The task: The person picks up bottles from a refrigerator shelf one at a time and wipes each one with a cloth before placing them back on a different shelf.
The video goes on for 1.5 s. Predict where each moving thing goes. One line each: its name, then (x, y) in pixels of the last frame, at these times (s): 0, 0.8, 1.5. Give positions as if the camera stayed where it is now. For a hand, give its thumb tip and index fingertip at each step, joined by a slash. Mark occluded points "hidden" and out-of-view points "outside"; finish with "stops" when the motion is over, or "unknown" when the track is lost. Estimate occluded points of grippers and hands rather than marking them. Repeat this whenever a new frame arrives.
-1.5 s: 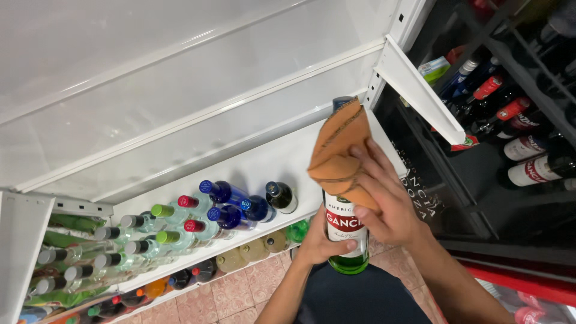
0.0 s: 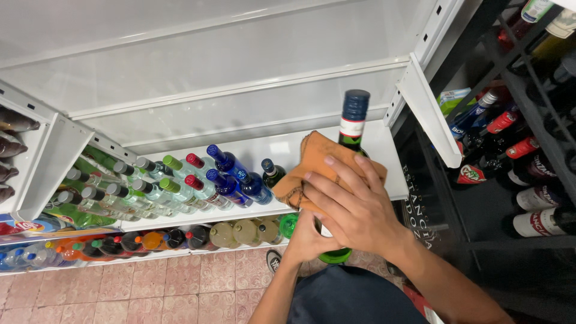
green Gancia bottle: (342, 184) (320, 174) (308, 166)
orange cloth: (320, 171) (355, 201) (355, 206)
left hand: (348, 243)/(337, 238) (340, 232)/(327, 187) (337, 217)/(320, 175)
right hand: (318, 213)/(307, 193) (355, 227)/(340, 200) (359, 228)/(344, 206)

